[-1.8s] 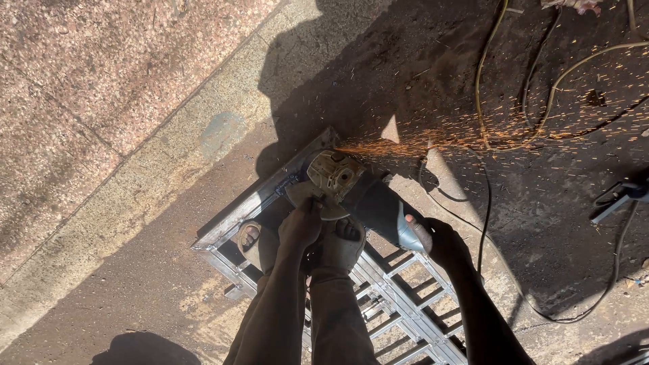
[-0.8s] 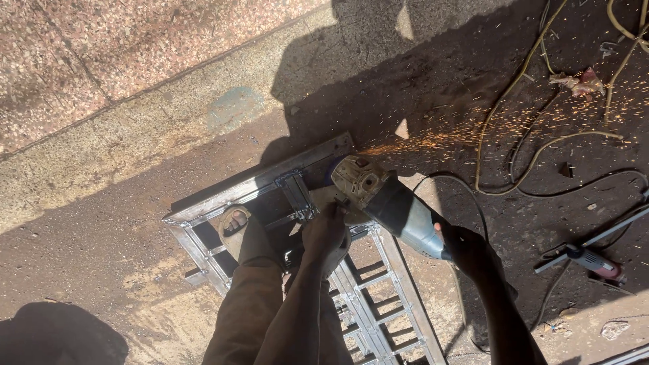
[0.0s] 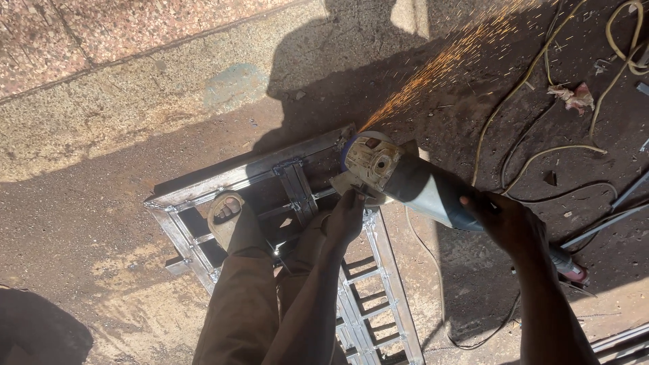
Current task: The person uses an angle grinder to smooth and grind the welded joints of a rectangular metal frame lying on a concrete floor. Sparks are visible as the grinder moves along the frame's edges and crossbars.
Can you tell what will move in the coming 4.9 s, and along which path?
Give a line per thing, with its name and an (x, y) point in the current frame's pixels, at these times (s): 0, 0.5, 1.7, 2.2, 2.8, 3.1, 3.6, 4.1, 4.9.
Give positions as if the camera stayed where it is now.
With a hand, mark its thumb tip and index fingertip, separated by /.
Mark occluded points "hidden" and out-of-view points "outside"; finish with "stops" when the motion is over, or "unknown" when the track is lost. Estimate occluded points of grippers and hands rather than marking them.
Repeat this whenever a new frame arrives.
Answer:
large blue-grey angle grinder: (411, 182) (422, 164) (311, 227) (295, 234) (306, 234) (305, 230) (300, 230) (305, 233) (323, 229)
left hand: (359, 193)/(364, 194) (369, 185)/(374, 187) (262, 218)/(262, 220) (243, 222)/(242, 225) (259, 212)/(258, 212) (260, 214)/(258, 214) (256, 212)/(250, 210) (261, 215)/(258, 211) (274, 218)/(274, 214)
right hand: (464, 200)/(472, 199) (476, 170)/(495, 177) (348, 265)/(348, 291) (329, 272)/(327, 276) (332, 265)/(332, 269) (335, 274)/(334, 274) (330, 263)/(318, 276) (338, 266)/(327, 281) (359, 258)/(356, 269)

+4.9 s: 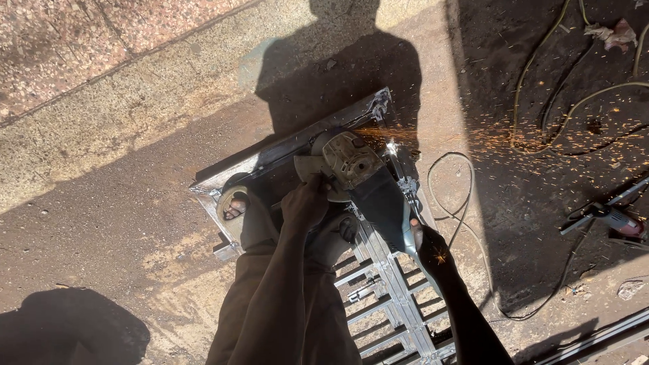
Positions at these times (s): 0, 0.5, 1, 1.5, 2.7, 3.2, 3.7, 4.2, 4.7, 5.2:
large blue-grey angle grinder: (374, 192) (389, 182) (348, 196) (343, 198) (354, 196) (326, 195) (333, 193) (340, 195) (334, 193) (337, 199)
left hand: (325, 184)/(322, 182) (340, 178)/(340, 181) (297, 190)/(296, 190) (297, 190)/(292, 189) (309, 175)/(302, 177) (294, 165)/(283, 164) (293, 163)/(285, 162) (306, 162)/(295, 165) (301, 144)/(299, 145) (295, 168)/(287, 174)
right hand: (414, 216)/(410, 230) (439, 203)/(441, 221) (388, 221)/(378, 240) (379, 228)/(371, 245) (389, 230)/(385, 262) (347, 234)/(332, 250) (353, 227)/(338, 244) (359, 231)/(341, 252) (348, 228)/(329, 246) (365, 242)/(353, 265)

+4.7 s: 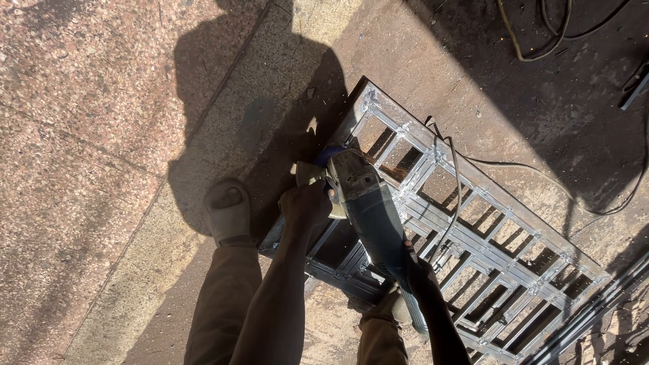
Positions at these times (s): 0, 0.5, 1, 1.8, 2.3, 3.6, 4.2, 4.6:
large blue-grey angle grinder: (372, 213) (378, 216) (381, 219) (369, 219) (388, 218) (375, 227) stops
left hand: (324, 191)/(323, 189) (330, 210)/(325, 215) (334, 218)/(329, 219) (322, 217)/(318, 217) (339, 217)/(332, 220) (331, 226)/(323, 229) stops
right hand: (400, 237)/(391, 256) (421, 241)/(421, 261) (417, 238)/(421, 248) (407, 244)/(399, 248) (426, 235)/(428, 249) (410, 240)/(408, 248) (405, 243)/(399, 257) (403, 242)/(399, 256)

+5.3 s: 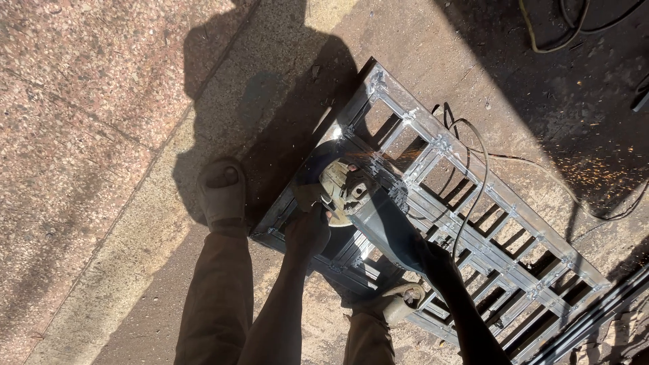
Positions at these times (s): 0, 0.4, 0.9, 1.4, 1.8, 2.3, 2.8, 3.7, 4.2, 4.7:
large blue-grey angle grinder: (379, 218) (391, 206) (357, 227) (344, 217) (351, 217) (358, 219) (357, 222) (380, 203) (401, 168) (342, 245)
left hand: (326, 213)/(321, 214) (341, 207)/(333, 207) (311, 216)/(305, 223) (303, 190)/(296, 189) (330, 186)/(320, 188) (343, 186)/(334, 182) (326, 196)/(316, 194) (330, 188)/(326, 184) (359, 137)/(352, 132) (301, 237)/(293, 234)
right hand: (413, 236)/(411, 245) (443, 232)/(444, 244) (400, 269)/(396, 254) (351, 273)/(366, 253) (359, 269)/(368, 251) (372, 261)/(376, 247) (380, 263)/(380, 253) (416, 235)/(407, 259) (421, 208)/(412, 217) (371, 274)/(366, 275)

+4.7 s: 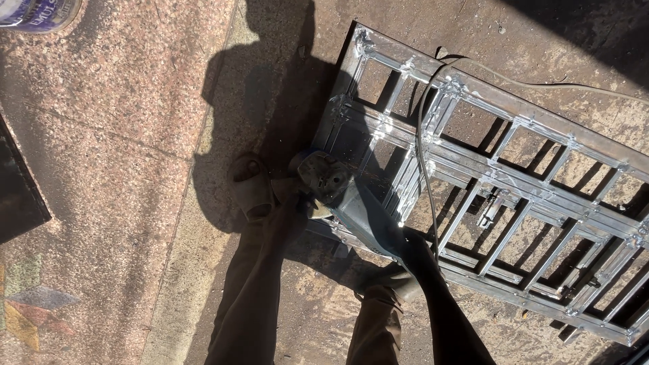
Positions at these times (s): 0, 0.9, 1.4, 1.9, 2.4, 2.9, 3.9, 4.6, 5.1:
large blue-grey angle grinder: (355, 205) (384, 159) (373, 196) (352, 227) (350, 202) (358, 208) (341, 198) (331, 218) (320, 265)
left hand: (307, 201)/(303, 202) (338, 172)/(339, 174) (330, 213)/(327, 209) (312, 241)/(316, 241) (319, 229)/(322, 221) (320, 220)/(324, 221) (303, 222)/(316, 229) (302, 226)/(307, 225) (281, 263)/(280, 258)
right hand: (393, 230)/(391, 234) (428, 168)/(443, 174) (418, 207)/(424, 210) (390, 236)/(402, 235) (364, 209)/(387, 197) (378, 211)/(401, 210) (358, 195)/(388, 177) (351, 231)/(372, 230) (350, 289)/(359, 286)

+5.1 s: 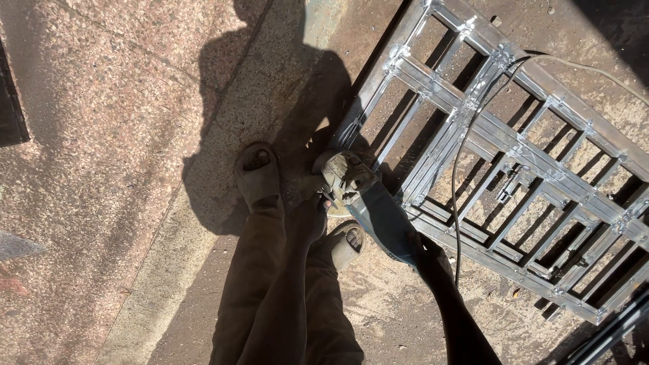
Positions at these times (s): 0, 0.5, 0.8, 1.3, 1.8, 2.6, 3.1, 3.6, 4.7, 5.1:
large blue-grey angle grinder: (372, 207) (377, 208) (371, 232) (365, 215) (362, 224) (368, 218) (365, 223) (358, 228) (353, 227) (360, 224)
left hand: (328, 202)/(322, 201) (327, 203)/(325, 200) (326, 227)/(326, 228) (320, 213)/(317, 215) (321, 215)/(316, 212) (325, 219)/(323, 218) (318, 224)/(318, 223) (314, 221)/(311, 220) (311, 214)/(305, 211) (317, 219)/(313, 216)
right hand: (411, 228)/(411, 231) (413, 243)/(410, 232) (413, 253)/(409, 252) (404, 238)/(404, 245) (392, 251)/(388, 268) (407, 237)/(411, 239) (400, 242)/(405, 244) (387, 254)/(391, 250) (382, 253)/(376, 258) (391, 250)/(395, 250)

